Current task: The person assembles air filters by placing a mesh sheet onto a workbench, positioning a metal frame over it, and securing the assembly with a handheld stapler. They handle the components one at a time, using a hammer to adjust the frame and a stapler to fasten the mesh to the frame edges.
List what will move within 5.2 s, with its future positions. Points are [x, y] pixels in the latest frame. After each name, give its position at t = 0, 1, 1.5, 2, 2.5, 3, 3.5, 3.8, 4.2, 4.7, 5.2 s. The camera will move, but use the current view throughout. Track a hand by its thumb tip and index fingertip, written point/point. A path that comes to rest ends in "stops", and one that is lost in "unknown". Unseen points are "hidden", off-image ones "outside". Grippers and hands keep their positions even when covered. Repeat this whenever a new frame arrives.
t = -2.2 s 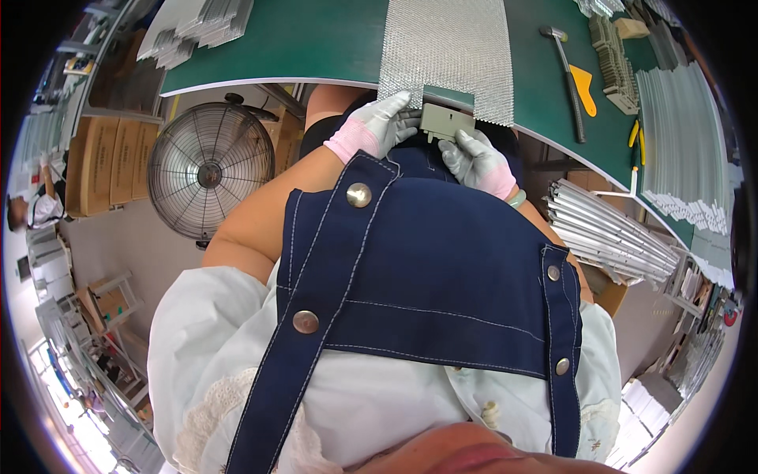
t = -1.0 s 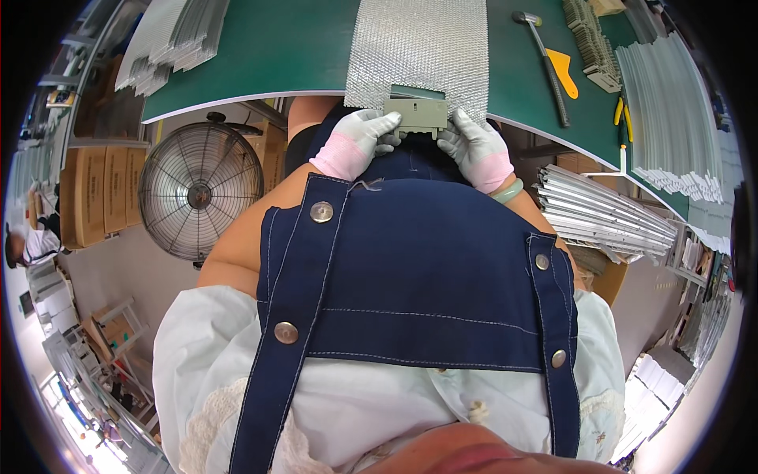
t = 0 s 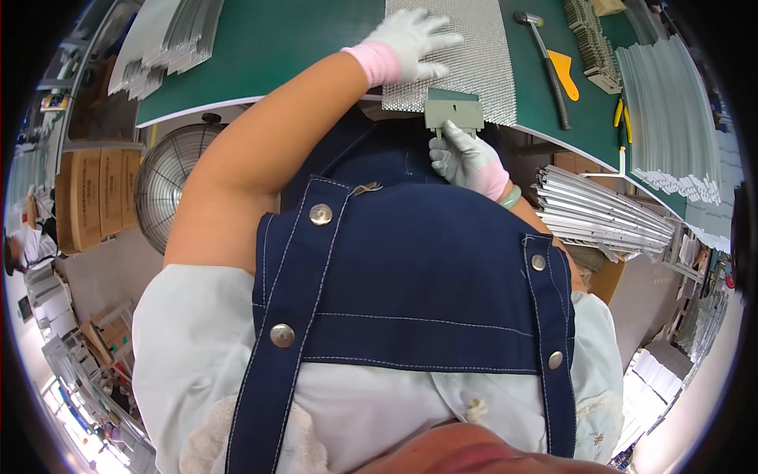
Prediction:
silver mesh sheet: [450, 41] [444, 58] [443, 69] [447, 62] [440, 50] [481, 39] [457, 34] stops
gray-green plastic latch: [454, 114] [460, 121] [458, 136] [455, 123] [457, 122] [438, 122] [417, 123] stops
aluminum frame strip: hidden hidden hidden hidden [544, 229] [565, 230] [598, 209] [574, 142] [507, 140] [490, 205] [473, 190]
left hand: [443, 66]/[456, 37] [467, 103]/[477, 63] [453, 108]/[474, 79] [452, 96]/[475, 72] [423, 139]/[458, 97] [505, 181]/[519, 127] [563, 207]/[576, 175] [528, 76]/[551, 96] outside [374, 60]/[353, 54] [349, 107]/[332, 116]
right hand: [451, 124]/[436, 130] [466, 122]/[442, 129] [465, 135]/[440, 141] [456, 121]/[437, 125] [537, 223]/[537, 240] [554, 224]/[546, 223] [577, 186]/[553, 176] [637, 203]/[633, 192] [645, 205]/[648, 197] [505, 128]/[536, 85] [487, 137]/[506, 116]

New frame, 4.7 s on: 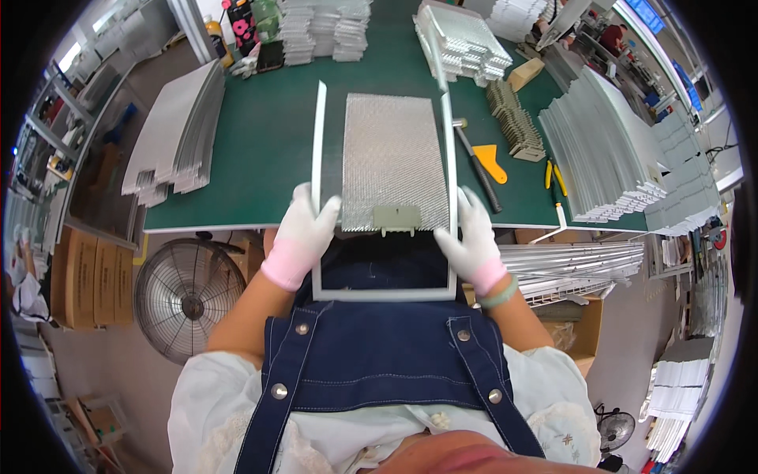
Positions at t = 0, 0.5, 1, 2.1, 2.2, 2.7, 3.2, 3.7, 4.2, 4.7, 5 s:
silver mesh sheet: [393, 158] [393, 158] [393, 158] [393, 158] [393, 158] [361, 190] [360, 200] [361, 204] [361, 200] [365, 204] [364, 209]
gray-green plastic latch: [397, 218] [397, 218] [397, 218] [397, 218] [397, 218] [368, 241] [368, 243] [368, 244] [368, 239] [372, 245] [368, 250]
aluminum frame strip: [438, 294] [428, 285] [422, 281] [429, 279] [424, 276] [417, 271] [417, 268] [422, 268] [416, 260] stops
left hand: [335, 196]/[320, 190] [321, 232]/[309, 240] [311, 238]/[315, 244] [330, 261]/[334, 255] [324, 251]/[333, 242] [320, 239]/[325, 234] [317, 242]/[322, 237] [321, 244]/[326, 238] [321, 235]/[327, 232] [324, 240]/[327, 235] [327, 239]/[330, 235]
right hand: [442, 230]/[461, 187] [434, 240]/[447, 218] [423, 242]/[437, 223] [433, 242]/[432, 231] [431, 241]/[428, 232] [424, 241]/[422, 233] [416, 232]/[416, 221] [418, 244]/[416, 253] [418, 230]/[413, 227] [416, 237]/[411, 230] [407, 242]/[398, 238]

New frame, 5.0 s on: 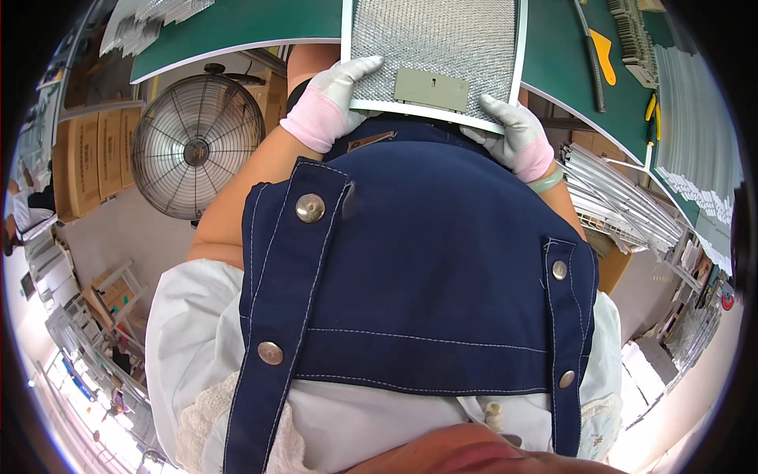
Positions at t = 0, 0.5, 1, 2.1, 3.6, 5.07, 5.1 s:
silver mesh sheet: [436, 38] [435, 45] [438, 38] [468, 0] outside [489, 71] [485, 75]
gray-green plastic latch: [431, 90] [436, 104] [423, 115] [444, 128] [415, 131] [593, 187] [586, 187]
aluminum frame strip: [490, 127] [498, 134] [492, 153] [515, 166] [504, 180] [656, 172] [650, 173]
left hand: [375, 65]/[380, 61] [374, 63]/[374, 62] [363, 52]/[374, 47] outside unknown
right hand: [486, 95]/[473, 86] [506, 100]/[499, 89] [502, 91]/[486, 75] [541, 86]/[531, 52] [528, 127]/[530, 63] [620, 109]/[591, 60] [605, 110]/[586, 66]

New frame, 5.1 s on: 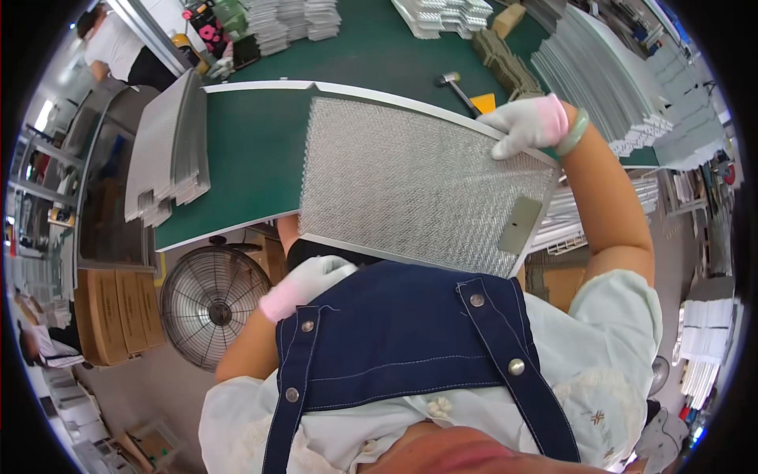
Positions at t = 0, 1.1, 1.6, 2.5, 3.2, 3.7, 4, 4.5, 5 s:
silver mesh sheet: [423, 187] [395, 214] [398, 212] [400, 222] [406, 211] [403, 210] [404, 210] [405, 211] [398, 214]
gray-green plastic latch: [519, 225] [506, 206] [511, 202] [510, 221] [488, 192] stops
aluminum frame strip: [557, 177] [523, 205] [529, 192] [526, 215] [484, 150] stops
yellow plastic scraper: [484, 103] [484, 103] [484, 103] [484, 103] [484, 103] [487, 106] [485, 107] [476, 112] [414, 176]
left hand: [351, 274]/[350, 267] [390, 140]/[366, 135] [399, 136]/[372, 133] [403, 152]/[379, 145] [393, 152]/[380, 156] stops
right hand: [496, 164]/[475, 139] [428, 134]/[451, 127] [437, 132]/[458, 125] [423, 150]/[437, 142] [507, 125]/[515, 122] [491, 96]/[509, 95] [502, 104]/[501, 97] [500, 127]/[502, 114] [427, 200]/[432, 200]

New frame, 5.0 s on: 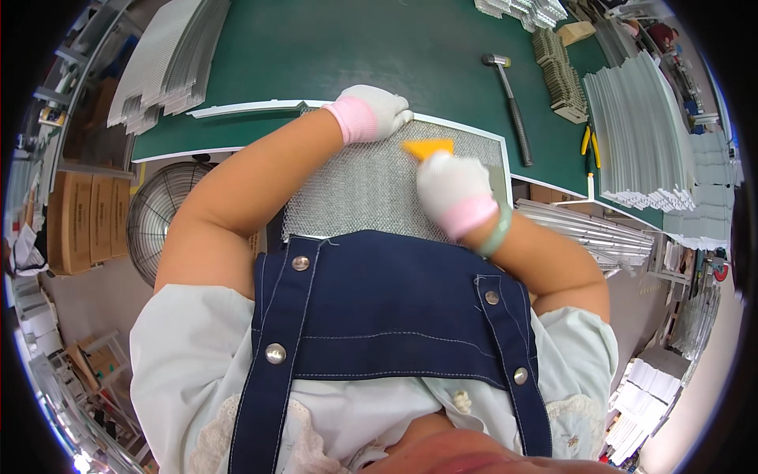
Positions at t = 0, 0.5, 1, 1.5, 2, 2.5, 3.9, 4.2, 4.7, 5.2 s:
silver mesh sheet: [393, 180] [404, 174] [381, 182] [385, 177] [434, 23] [462, 105] [428, 13] [426, 12] [429, 9] [420, 99]
gray-green plastic latch: [497, 184] [515, 201] [504, 213] [472, 177] [421, 128] hidden [404, 89] [405, 89] [405, 87] [391, 209]
aluminum frame strip: [503, 146] [462, 97] [540, 135] [548, 154] [499, 140] [435, 159] [458, 108] [458, 106] [459, 102] [456, 226]
yellow plastic scraper: [431, 152] [489, 137] [533, 128] stops
left hand: [408, 115]/[392, 115] [433, 95]/[411, 88] [351, 104]/[337, 96] [332, 131]/[331, 64] [293, 36]/outside [375, 138]/[378, 99] outside outside outside [376, 10]/[383, 6]
right hand: [430, 175]/[435, 177] [475, 68]/[483, 54] [408, 103]/[436, 105] [432, 106]/[455, 113] [551, 33]/[538, 42] [456, 145]/[460, 124] outside outside outside [508, 14]/outside

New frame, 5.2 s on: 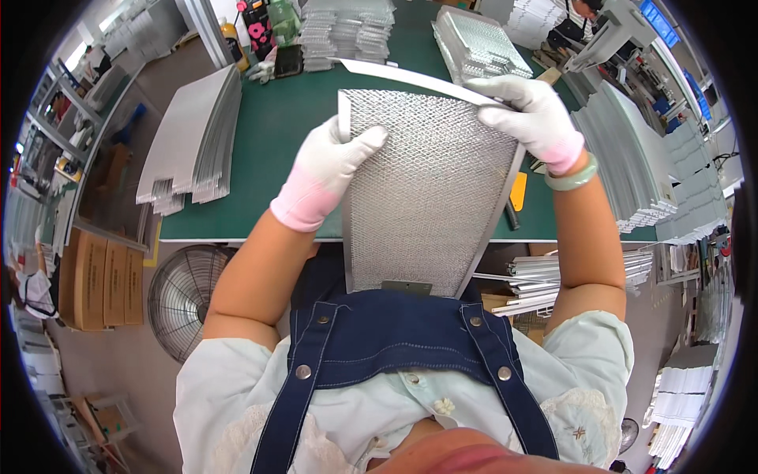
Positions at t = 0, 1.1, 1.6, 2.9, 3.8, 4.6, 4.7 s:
silver mesh sheet: [420, 199] [405, 211] [413, 210] [408, 214] [393, 227] [398, 238] [396, 233]
gray-green plastic latch: [406, 288] [401, 298] [403, 298] [396, 302] [389, 311] stops
aluminum frame strip: [457, 294] [454, 297] [454, 300] [447, 304] [440, 312] stops
left hand: [381, 129]/[385, 121] [403, 123]/[389, 108] [395, 102]/[382, 65] [377, 132]/[357, 86] [356, 147]/[328, 106] [358, 153]/[328, 116] [353, 147]/[331, 112]
right hand: [479, 114]/[466, 86] [451, 124]/[436, 102] [435, 114]/[454, 108] [447, 121]/[457, 116] [417, 130]/[421, 107] [369, 143]/[370, 113] [373, 132]/[373, 106]

